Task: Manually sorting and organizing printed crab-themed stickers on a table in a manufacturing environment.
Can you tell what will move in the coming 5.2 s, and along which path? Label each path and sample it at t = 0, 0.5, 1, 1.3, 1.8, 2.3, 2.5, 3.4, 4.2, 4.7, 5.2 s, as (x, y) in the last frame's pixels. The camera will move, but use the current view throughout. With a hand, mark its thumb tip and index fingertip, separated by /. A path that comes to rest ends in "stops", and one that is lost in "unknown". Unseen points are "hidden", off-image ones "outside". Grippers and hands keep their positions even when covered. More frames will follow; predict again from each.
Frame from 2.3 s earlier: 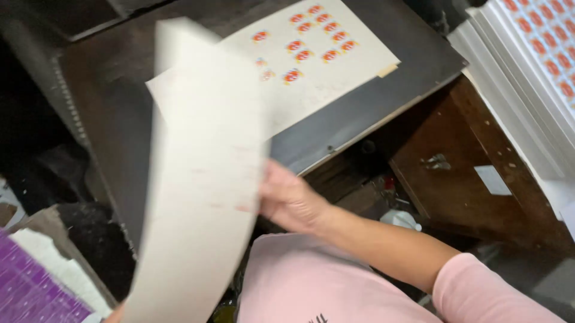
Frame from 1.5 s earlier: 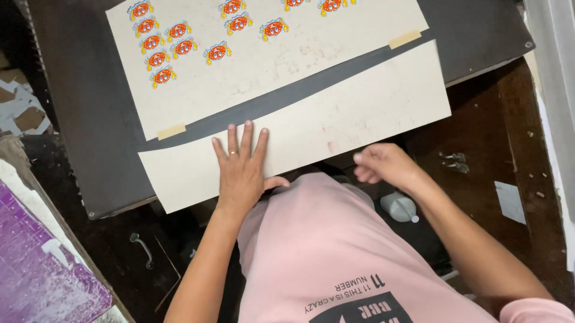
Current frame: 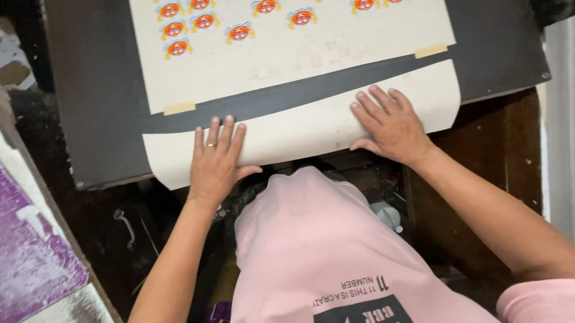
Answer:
long blank cream cardboard strip: (307, 131) (308, 130) (310, 133) (308, 137) (319, 138) (298, 142) (297, 151) (294, 141) (272, 118) outside outside
left hand: (259, 172)/(240, 125) (257, 165)/(241, 125) (343, 148)/(346, 107) (341, 148)/(343, 110) (325, 138)/(335, 114) (275, 159)/(274, 125) (266, 175)/(265, 137) (197, 172)/(208, 146) (218, 168)/(206, 130) (197, 140)/(183, 116) (71, 9)/outside
right hand: (351, 147)/(354, 104) (351, 141)/(354, 106) (357, 144)/(360, 110) (400, 137)/(403, 100) (382, 138)/(376, 108) (329, 149)/(317, 120) (329, 148)/(313, 132) (320, 150)/(307, 126) (359, 132)/(353, 108) (374, 109)/(369, 83) outside

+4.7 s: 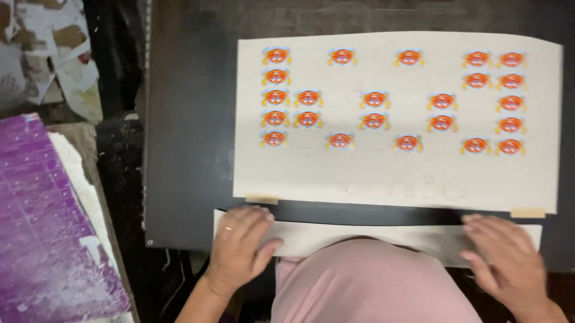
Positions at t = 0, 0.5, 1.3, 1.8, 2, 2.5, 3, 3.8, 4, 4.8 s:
left hand: (282, 250)/(273, 220) (199, 108)/(191, 92) (246, 141)/(251, 120) (246, 140)/(253, 121) (248, 140)/(253, 121) (249, 140)/(254, 119) (245, 141)/(246, 115) (255, 123)/(238, 91) (254, 127)/(239, 99) (253, 126)/(238, 97)
right hand: (462, 253)/(466, 226) (414, 137)/(420, 116) (270, 125)/(284, 79) (263, 124)/(279, 79) (262, 123)/(277, 78) (263, 123)/(278, 77) (265, 114)/(285, 71) (260, 51)/(261, 7) (263, 58)/(265, 17) (259, 53)/(264, 17)

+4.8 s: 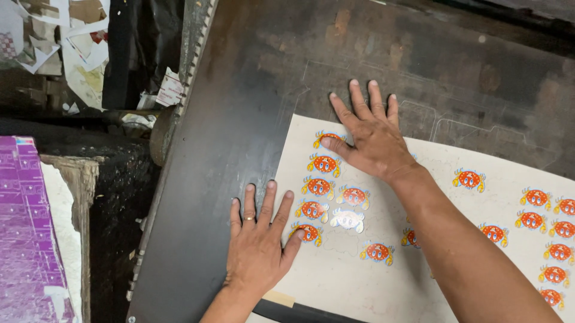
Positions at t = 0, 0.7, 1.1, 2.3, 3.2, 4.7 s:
right hand: (321, 144)/(334, 97) (321, 144)/(333, 97) (321, 144)/(333, 97) (322, 141)/(333, 96) (322, 140)/(334, 94) outside

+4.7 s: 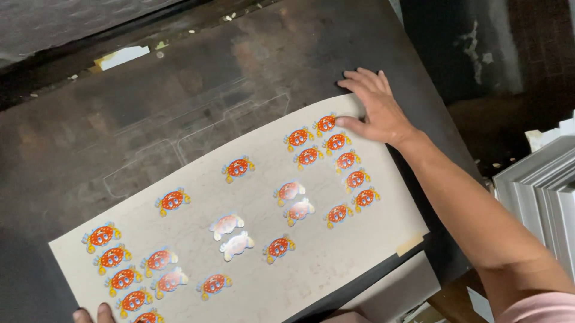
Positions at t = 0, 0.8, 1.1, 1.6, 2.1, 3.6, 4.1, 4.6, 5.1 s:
right hand: (338, 123)/(342, 84) (333, 125)/(334, 81) (345, 125)/(334, 104) (353, 124)/(334, 110) (348, 131)/(333, 115) (352, 111)/(354, 99) (363, 110)/(364, 100) (355, 114)/(359, 103) (359, 109)/(361, 99)

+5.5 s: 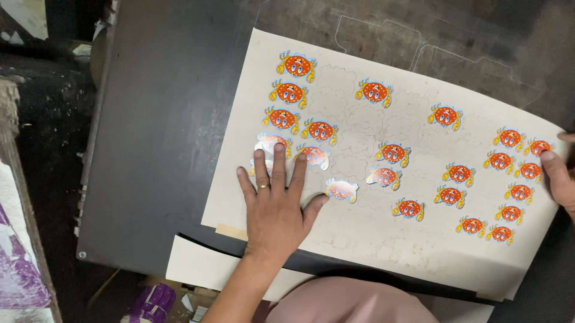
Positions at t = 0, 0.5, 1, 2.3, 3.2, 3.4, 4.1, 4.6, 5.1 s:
cream sheet with crab stickers: (408, 185) (408, 185) (408, 185) (393, 183) (400, 180) (402, 179) (403, 187) stops
left hand: (324, 198)/(299, 157) (323, 205)/(298, 165) (326, 200)/(298, 160) (249, 63)/(255, 47) (268, 71)/(268, 50) (269, 62)/(270, 50) (276, 59)/(276, 46) (274, 61)/(272, 46) (275, 65)/(271, 50)
right hand: (547, 158)/(557, 152) (536, 124)/(547, 125) (377, 94)/(393, 61) (358, 103)/(381, 73) (364, 101)/(388, 70) (365, 100)/(390, 67) (367, 103)/(390, 65) (367, 105)/(390, 68) (365, 108)/(387, 70)

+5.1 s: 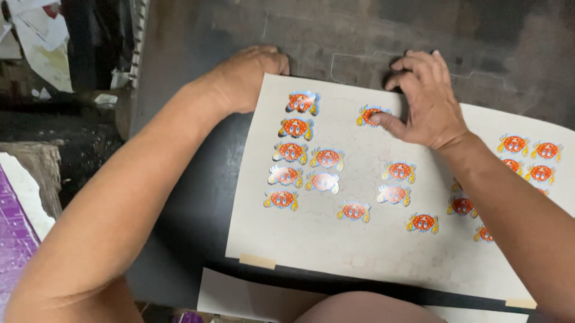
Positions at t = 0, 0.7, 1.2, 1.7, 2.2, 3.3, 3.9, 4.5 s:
left hand: (284, 91)/(279, 77) (284, 95)/(292, 82) (285, 95)/(278, 84) stops

